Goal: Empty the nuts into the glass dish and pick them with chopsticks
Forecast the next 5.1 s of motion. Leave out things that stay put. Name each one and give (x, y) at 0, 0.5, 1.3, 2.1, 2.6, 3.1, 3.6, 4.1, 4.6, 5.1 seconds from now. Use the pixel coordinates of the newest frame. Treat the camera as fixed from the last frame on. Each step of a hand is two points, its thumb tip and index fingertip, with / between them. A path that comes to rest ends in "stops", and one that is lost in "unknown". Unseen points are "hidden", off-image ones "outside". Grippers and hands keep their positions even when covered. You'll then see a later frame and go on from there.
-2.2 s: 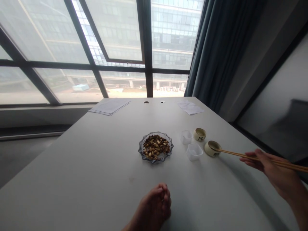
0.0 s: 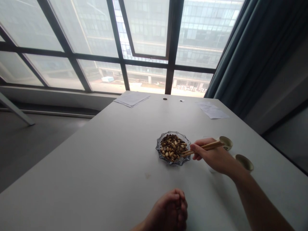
pair of wooden chopsticks: (203, 149) (201, 148) (202, 148) (204, 147) (242, 144) outside outside (276, 170) (201, 150) (203, 150)
right hand: (190, 146)/(191, 155) (189, 144)/(189, 152) (190, 142)/(190, 150) (193, 138)/(195, 148) (226, 128)/(222, 141) outside/(301, 183) outside (259, 154)/(246, 157) (190, 145)/(192, 156) (192, 147)/(194, 156)

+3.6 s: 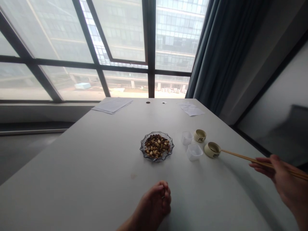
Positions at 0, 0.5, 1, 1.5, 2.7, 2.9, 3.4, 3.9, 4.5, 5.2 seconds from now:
pair of wooden chopsticks: (266, 165) (224, 146) (176, 143) (179, 143) (247, 148) (254, 156) (259, 160) (190, 145) (180, 142) (180, 143)
right hand: (269, 156)/(260, 160) (213, 137)/(208, 142) (166, 140)/(170, 149) (169, 142)/(173, 149) (245, 139)/(241, 144) (244, 145)/(242, 150) (255, 149)/(250, 154) (178, 142)/(182, 152) (170, 142)/(174, 150) (170, 141)/(174, 149)

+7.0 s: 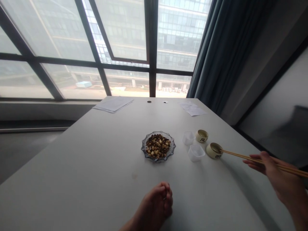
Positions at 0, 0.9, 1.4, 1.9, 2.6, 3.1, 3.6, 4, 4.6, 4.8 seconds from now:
pair of wooden chopsticks: (265, 163) (247, 166) (250, 168) (230, 176) (218, 185) (210, 151) (178, 137) (180, 135) (180, 138) (178, 140)
left hand: (166, 189)/(167, 189) (167, 190)/(166, 189) (167, 189)/(166, 189) (168, 189)/(168, 189) (184, 221)/(194, 204) outside/(200, 207) (195, 230)/(199, 201) (186, 215)/(194, 202) (183, 212)/(193, 203) (183, 211)/(193, 202)
right hand: (259, 151)/(253, 157) (237, 159)/(234, 162) (243, 159)/(237, 160) (228, 172)/(221, 172) (214, 182)/(208, 183) (203, 143)/(197, 145) (165, 131)/(170, 144) (170, 129)/(173, 139) (168, 135)/(172, 144) (167, 140)/(171, 147)

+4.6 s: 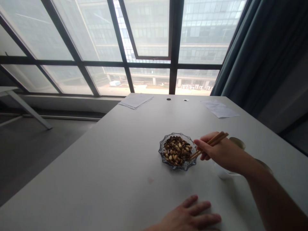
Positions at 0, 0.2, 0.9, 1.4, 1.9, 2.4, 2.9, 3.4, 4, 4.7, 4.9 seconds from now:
pair of wooden chopsticks: (208, 146) (205, 149) (203, 146) (228, 145) outside outside outside (234, 161) (219, 149) (209, 151) (209, 150)
small dark nut: hidden hidden hidden (192, 157) (267, 161) (275, 176) hidden hidden hidden hidden hidden
right hand: (192, 141)/(197, 152) (190, 146)/(195, 156) (189, 139)/(191, 150) (210, 135)/(210, 145) outside outside outside (216, 146)/(212, 156) (201, 142)/(203, 151) (195, 145)/(197, 153) (194, 144)/(198, 154)

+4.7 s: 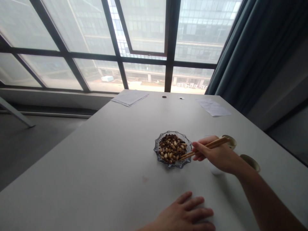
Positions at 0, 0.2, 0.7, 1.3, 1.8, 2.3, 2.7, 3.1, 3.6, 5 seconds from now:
pair of wooden chopsticks: (204, 149) (204, 148) (205, 146) (212, 144) (207, 149) (204, 148) (214, 145) (299, 149) outside (201, 143)
left hand: outside/(212, 228) outside/(211, 228) outside/(211, 228) outside/(210, 228) outside/(211, 228) outside/(211, 227) outside/(211, 228) outside outside outside/(210, 229)
right hand: (190, 143)/(192, 151) (190, 142)/(193, 152) (195, 136)/(197, 150) (199, 133)/(200, 147) (193, 144)/(195, 152) (192, 141)/(193, 148) (200, 135)/(201, 144) (299, 132)/(287, 142) outside (187, 139)/(187, 147)

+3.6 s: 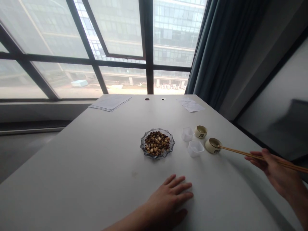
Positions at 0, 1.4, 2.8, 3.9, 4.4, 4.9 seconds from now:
pair of wooden chopsticks: (264, 158) (176, 133) (170, 138) (167, 139) (168, 135) (166, 138)
left hand: (187, 217)/(196, 199) (183, 206)/(191, 199) stops
right hand: (260, 150)/(254, 154) (164, 131)/(166, 138) (159, 135)/(163, 145) (156, 135)/(159, 144) (157, 134)/(159, 142) (155, 136)/(160, 146)

